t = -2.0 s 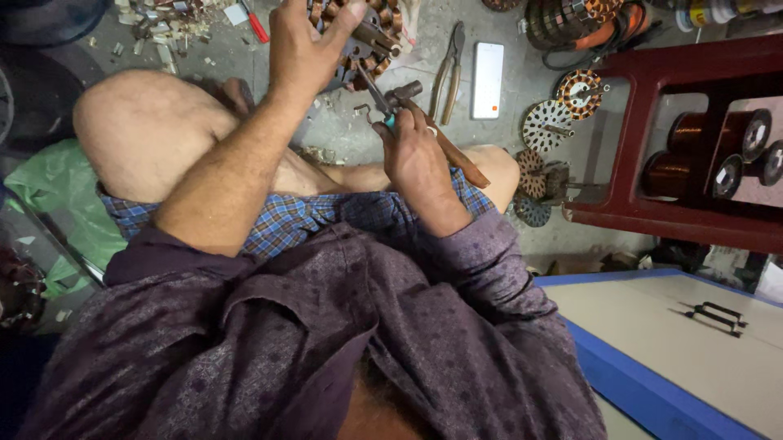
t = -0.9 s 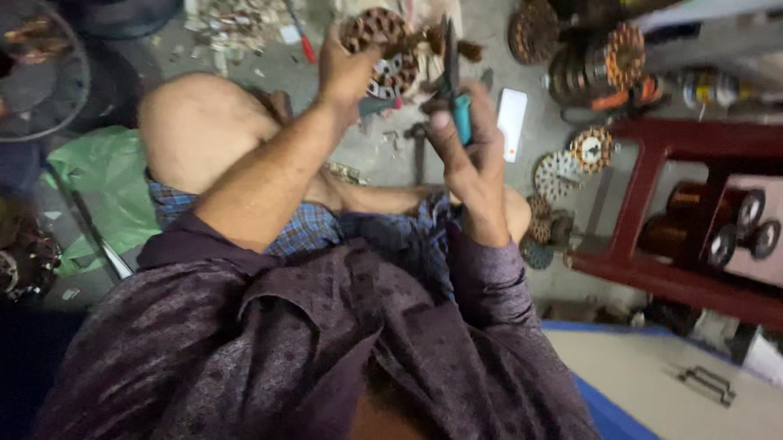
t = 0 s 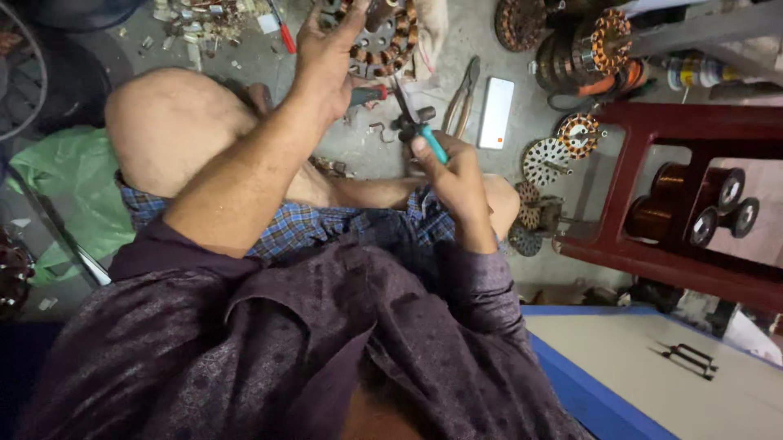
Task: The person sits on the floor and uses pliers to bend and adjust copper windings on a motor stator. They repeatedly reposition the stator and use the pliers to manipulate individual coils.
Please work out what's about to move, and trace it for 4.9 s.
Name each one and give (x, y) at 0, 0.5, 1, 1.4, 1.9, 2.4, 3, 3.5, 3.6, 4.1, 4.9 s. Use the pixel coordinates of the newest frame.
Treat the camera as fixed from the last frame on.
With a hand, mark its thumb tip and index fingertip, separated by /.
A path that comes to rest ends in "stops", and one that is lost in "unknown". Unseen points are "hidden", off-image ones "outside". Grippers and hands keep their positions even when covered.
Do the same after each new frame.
copper-wound motor stator with shaft: (373, 31) (384, 41) (387, 52) (409, 61) (403, 57) (398, 53) (409, 57) (414, 65) (416, 65) (418, 71) (392, 63)
teal-handled long-nose pliers: (416, 126) (415, 126) (403, 140) (421, 145) (418, 160) (445, 147) (450, 152) (438, 151) (438, 148) (431, 158) (417, 160)
left hand: (361, 6)/outside (375, 19)/(359, 3) (383, 34)/(375, 16) (388, 31)/(385, 28) (404, 52)/(381, 11) (398, 43)/(378, 15) (403, 49)/(385, 11) (404, 56)/(391, 24) (403, 58)/(381, 21) (414, 53)/(412, 15) (366, 22)/(403, 26)
right hand: (417, 138)/(411, 143) (409, 138)/(411, 143) (418, 146)/(405, 171) (445, 149)/(420, 166) (437, 162)/(412, 177) (440, 159)/(441, 163) (444, 162)/(449, 170) (444, 159)/(432, 180) (443, 159)/(431, 179) (446, 168)/(426, 191) (422, 168)/(406, 178)

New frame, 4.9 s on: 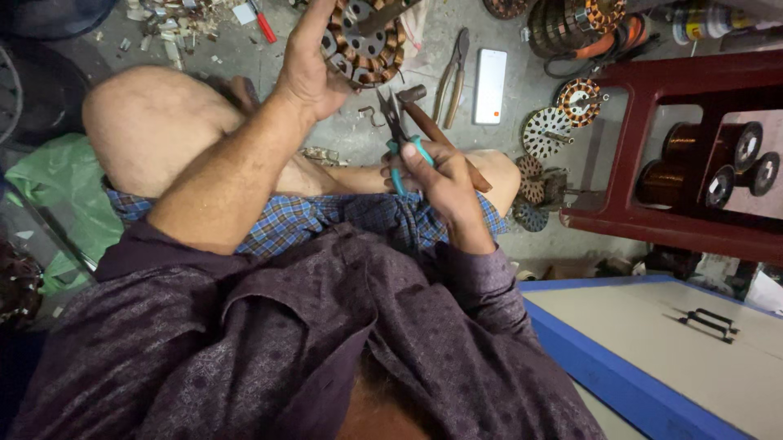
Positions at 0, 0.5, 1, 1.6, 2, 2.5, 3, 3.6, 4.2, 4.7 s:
copper-wound motor stator with shaft: (363, 37) (367, 40) (372, 37) (373, 43) (350, 31) (346, 21) (319, 0) (329, 3) outside outside
teal-handled long-nose pliers: (400, 139) (397, 136) (390, 134) (401, 134) (392, 119) (455, 70) outside (373, 87) (436, 18) outside
left hand: outside (353, 9)/outside (341, 12)/(398, 5) (356, 20)/(401, 20) (332, 2)/outside outside outside outside outside outside
right hand: (405, 147)/(391, 159) (406, 140)/(389, 155) (409, 144)/(385, 162) (400, 152)/(398, 165) (382, 138)/(381, 125) (433, 93)/(427, 91) outside (369, 116)/(380, 97) (420, 37)/(413, 52) outside

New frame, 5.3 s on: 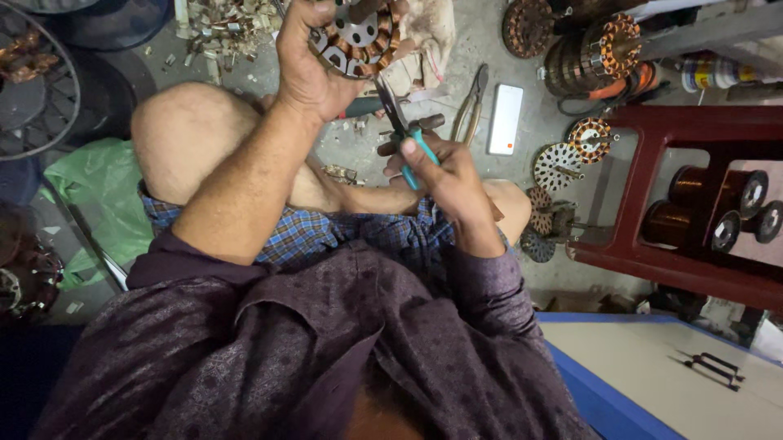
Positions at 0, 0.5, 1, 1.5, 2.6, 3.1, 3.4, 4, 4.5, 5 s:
copper-wound motor stator with shaft: (356, 31) (361, 37) (363, 38) (367, 43) (394, 62) (391, 65) (387, 57) (385, 50) (391, 61) (394, 55)
teal-handled long-nose pliers: (405, 132) (390, 135) (385, 139) (397, 141) (399, 163) (395, 164) (394, 153) (400, 129) (394, 143) (413, 138)
left hand: (322, 4)/outside (339, 16)/outside (334, 18)/(393, 5) (347, 31)/(397, 17) (363, 43)/(430, 25) (359, 43)/(427, 24) (361, 42)/(420, 28) (389, 63)/(391, 22) (365, 48)/(422, 33) (393, 62)/(400, 3)
right hand: (406, 142)/(393, 156) (414, 132)/(392, 170) (409, 133)/(373, 153) (419, 139)/(386, 163) (420, 144)/(410, 195) (417, 152)/(394, 199) (414, 147)/(375, 168) (390, 139)/(405, 139) (413, 145)/(387, 160) (405, 145)/(414, 145)

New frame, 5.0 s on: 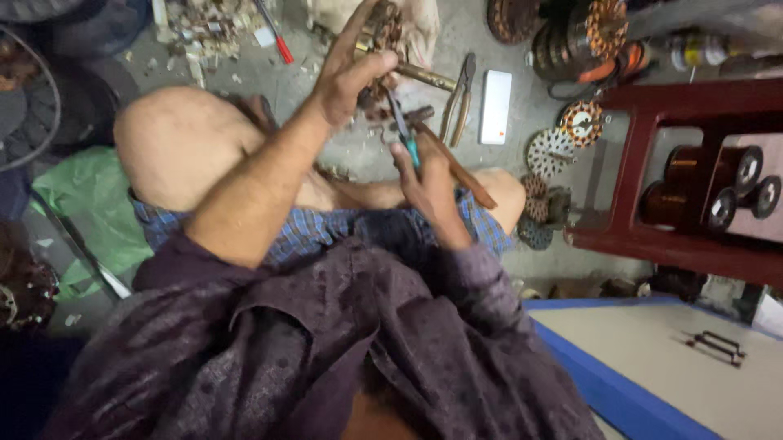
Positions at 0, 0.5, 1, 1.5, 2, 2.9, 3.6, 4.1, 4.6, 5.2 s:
copper-wound motor stator with shaft: (382, 51) (348, 32) (326, 19) (370, 50) (370, 48) (381, 57) (391, 87) (351, 47) (338, 19) (355, 30)
teal-handled long-nose pliers: (405, 134) (439, 0) outside (412, 141) (407, 146) (392, 154) (386, 200) (411, 52) (403, 94) (398, 125)
left hand: (381, 58)/outside outside outside (328, 5)/(390, 10) (339, 13)/(390, 15) (352, 38)/(414, 20) (354, 55)/(421, 27) (348, 15)/(384, 25) outside (337, 12)/outside
right hand: (397, 142)/(407, 141) (411, 14)/outside (371, 4)/outside (405, 153)/(396, 155) (402, 158)/(395, 172) (413, 147)/(389, 186) (401, 174)/(392, 215) (380, 82)/(379, 63) unknown

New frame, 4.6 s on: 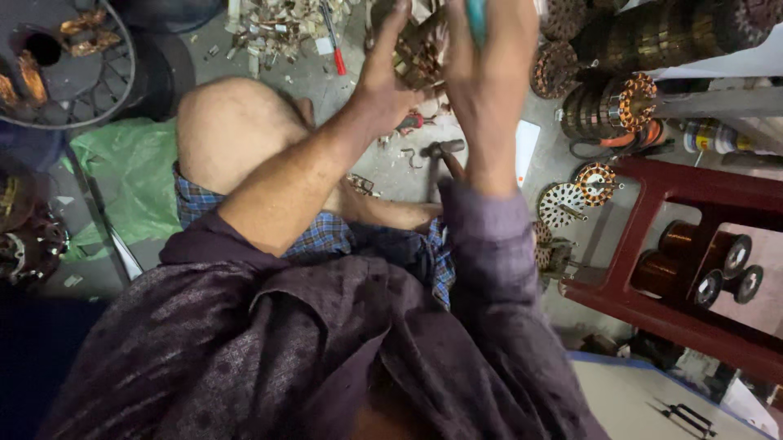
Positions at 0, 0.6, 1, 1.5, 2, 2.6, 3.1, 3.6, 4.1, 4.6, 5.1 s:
copper-wound motor stator with shaft: (416, 54) (436, 68) (442, 71) (452, 80) (463, 92) (451, 77) (453, 87) (449, 88) (451, 85) (417, 60) (401, 36)
teal-handled long-nose pliers: (470, 133) (451, 158) (437, 167) (433, 173) (438, 183) (440, 162) (433, 171) (434, 172) (446, 160) (529, 83) outside
left hand: (395, 18)/(436, 32) (425, 50)/(468, 45) (423, 64)/(471, 49) (429, 71)/(485, 54) (433, 84)/(500, 64) (451, 91)/(459, 57) (428, 70)/(483, 66) (448, 89)/(472, 67) (462, 110)/(477, 55) (395, 17)/(430, 32) outside

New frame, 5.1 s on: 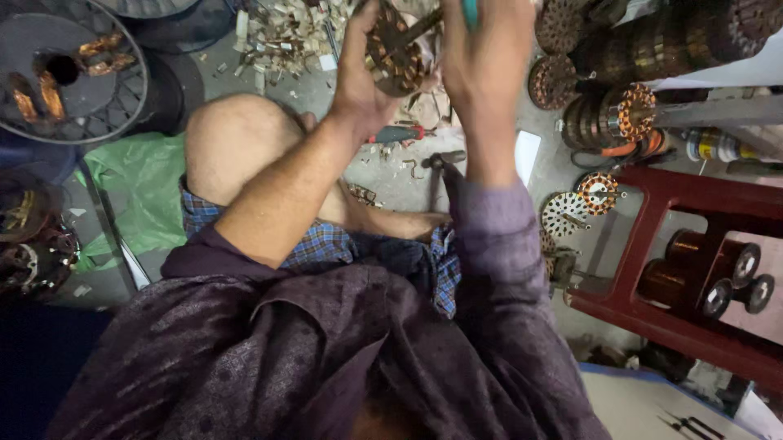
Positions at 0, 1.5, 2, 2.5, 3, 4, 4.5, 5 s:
copper-wound motor stator with shaft: (398, 53) (432, 84) (445, 93) (436, 82) (448, 93) (440, 91) (413, 71) (404, 56)
teal-handled long-nose pliers: (470, 12) (431, 172) (432, 180) (440, 166) (448, 175) (433, 171) (492, 175) hidden
left hand: (363, 13)/(407, 15) (416, 64)/(457, 61) (424, 76)/(481, 64) (442, 89)/(442, 44) (426, 75)/(491, 72) (441, 95)/(457, 80) (400, 42)/(425, 34) (378, 26)/(415, 24)
right hand: outside (454, 172)/(429, 195) (457, 184)/(420, 204) (431, 170)/(416, 175) (474, 182)/(455, 213) (425, 184)/(433, 190) (469, 177)/(476, 166) unknown

